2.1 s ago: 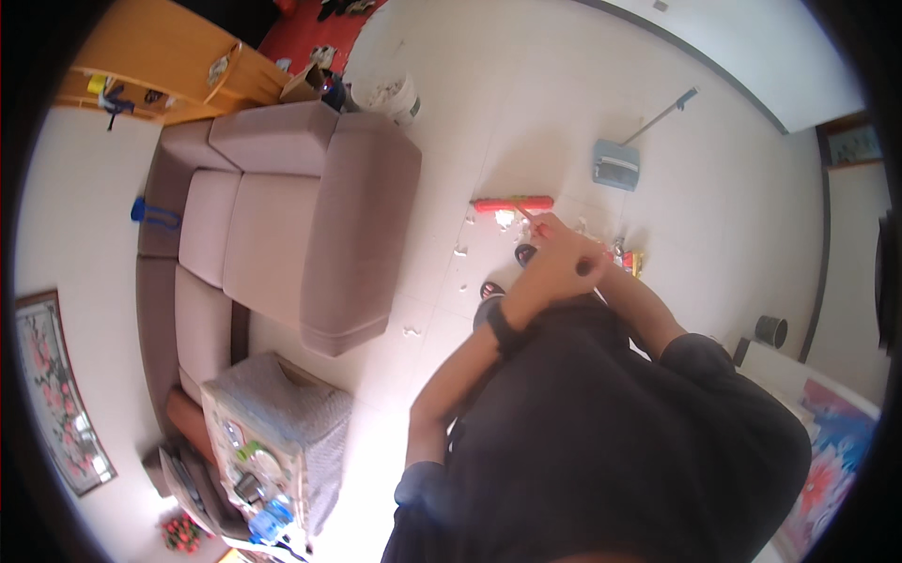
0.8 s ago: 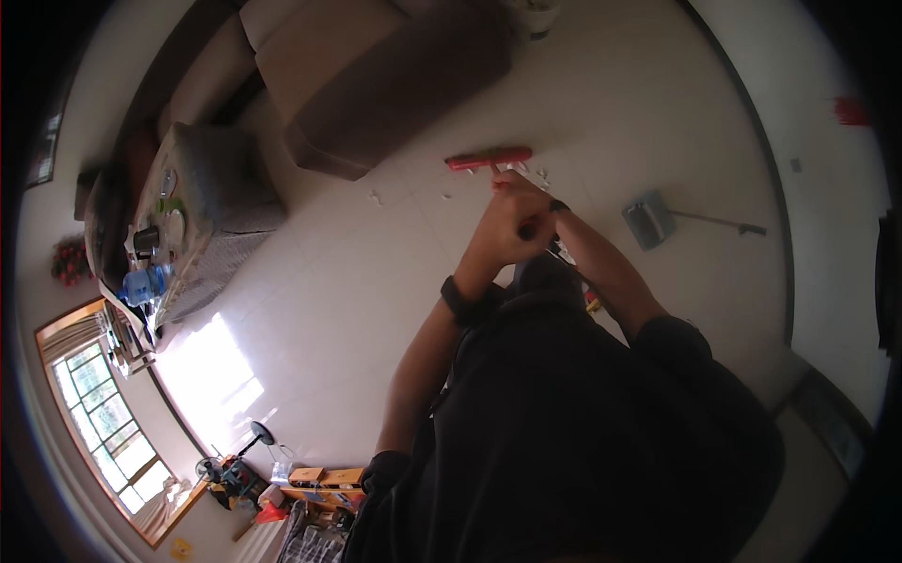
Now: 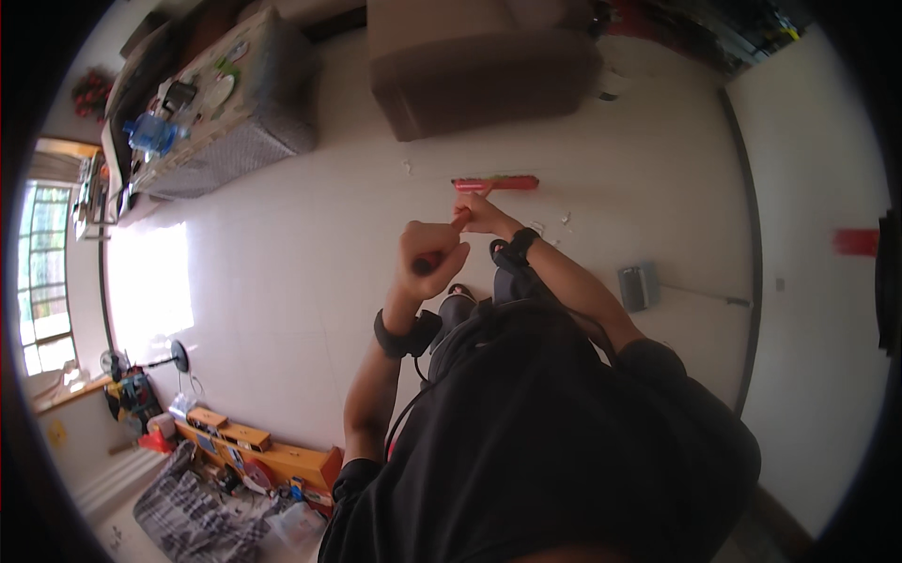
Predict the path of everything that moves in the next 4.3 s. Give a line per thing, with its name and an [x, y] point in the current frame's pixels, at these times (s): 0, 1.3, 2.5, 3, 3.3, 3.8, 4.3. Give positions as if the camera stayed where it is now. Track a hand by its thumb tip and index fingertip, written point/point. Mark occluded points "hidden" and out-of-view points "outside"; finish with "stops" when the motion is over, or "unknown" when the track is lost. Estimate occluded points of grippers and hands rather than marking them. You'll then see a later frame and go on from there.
red broom: [495, 184] [476, 257] [611, 315] [638, 263] [635, 317] [603, 365] [633, 377]
left hand: [460, 247]/[452, 256] [543, 275]/[532, 281] [688, 350]/[672, 351] [670, 342]/[662, 341] [673, 367]/[665, 365] [653, 410]/[645, 407] [634, 430]/[626, 427]
right hand: [458, 223]/[457, 217] [484, 259]/[490, 262] [624, 295]/[625, 298] [617, 284]/[624, 286] [623, 322]/[623, 328] [604, 350]/[605, 353] [606, 358]/[609, 359]

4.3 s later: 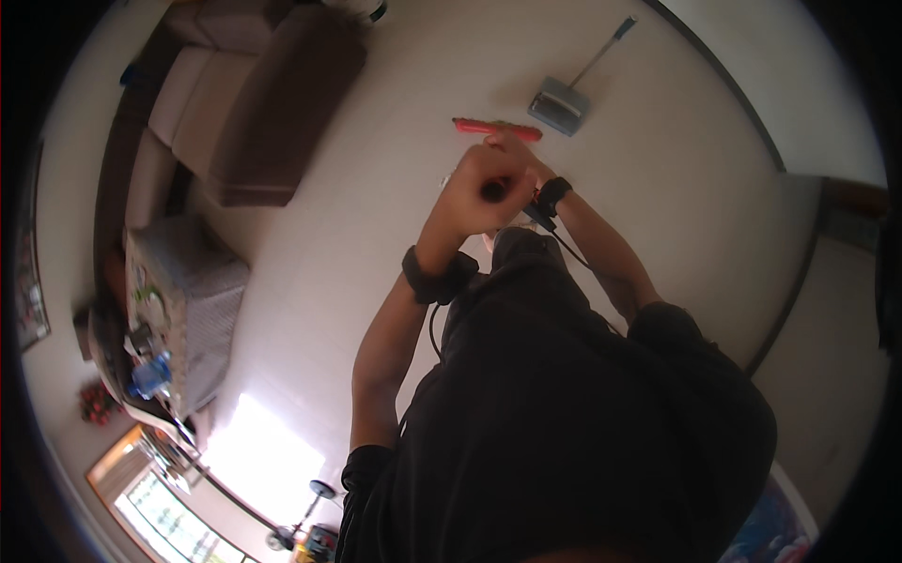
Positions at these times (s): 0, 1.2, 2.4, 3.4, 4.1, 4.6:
red broom: [498, 129] [526, 169] [478, 186] [456, 262] [401, 209] [227, 221]
pile of crumpled paper and wrappers: [467, 134] [467, 134] [463, 158] [465, 192] [415, 170] [440, 198]
left hand: [528, 178]/[506, 185] [425, 199]/[410, 180] [398, 135]/[399, 121] [377, 197]/[384, 186] [305, 99]/[313, 88] [107, 199]/[108, 200]
right hand: [485, 154]/[492, 153] [481, 171]/[485, 168] [451, 148]/[454, 151] [440, 206]/[439, 210] [398, 152]/[401, 157] [189, 207]/[192, 206]

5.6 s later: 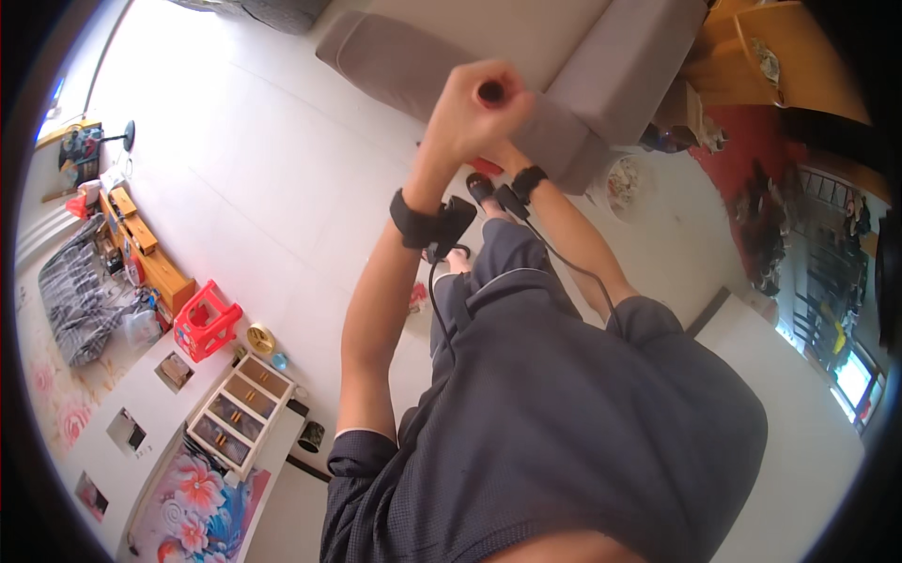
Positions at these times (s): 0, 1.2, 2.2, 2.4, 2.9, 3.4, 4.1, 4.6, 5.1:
red broom: [479, 163] [461, 160] stops
blue-gray long-handled dustpan: [390, 411] [390, 411] [429, 408] [419, 408] [372, 365] [374, 331] [379, 321] [380, 320] [371, 300]
left hand: [529, 95]/[517, 98] [358, 346]/[363, 335] [444, 462]/[428, 459] [437, 457]/[423, 456] [377, 416]/[372, 414] [378, 402]/[374, 399] [377, 389]/[375, 384] [377, 386]/[376, 381] [407, 374]/[412, 374]
right hand: [478, 133]/[485, 123] [401, 263]/[398, 264] [442, 482]/[432, 480] [430, 480]/[426, 479] [372, 448]/[373, 444] [365, 429]/[363, 427] [367, 417]/[363, 415] [371, 415]/[368, 412] [387, 375]/[370, 361]

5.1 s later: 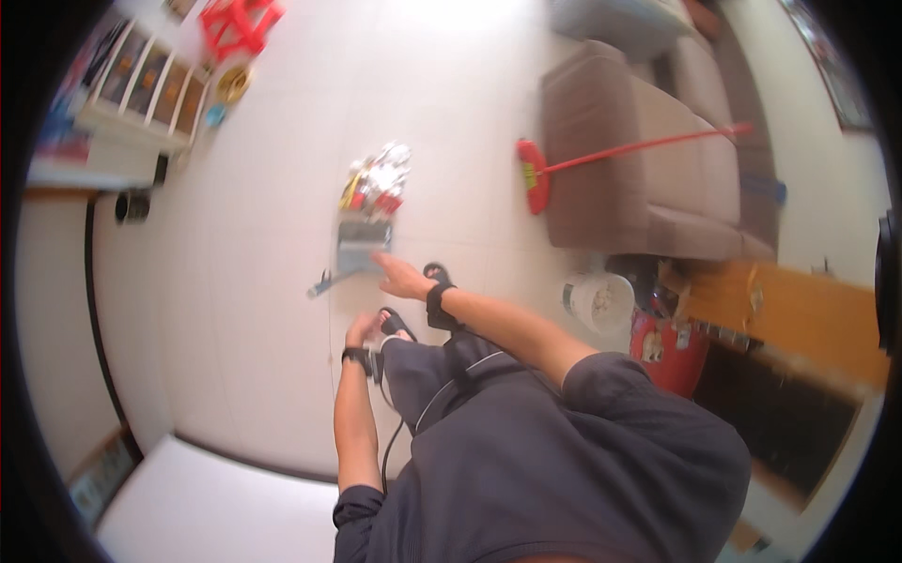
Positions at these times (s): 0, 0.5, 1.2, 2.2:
red broom: [534, 175] [534, 175] [539, 146] [457, 144]
left hand: [377, 310]/[379, 316] [476, 218]/[474, 220] [680, 110]/[679, 91] [558, 109]/[552, 102]
right hand: [383, 280]/[374, 253] [577, 199]/[576, 192] [670, 106]/[683, 111] [496, 113]/[498, 115]

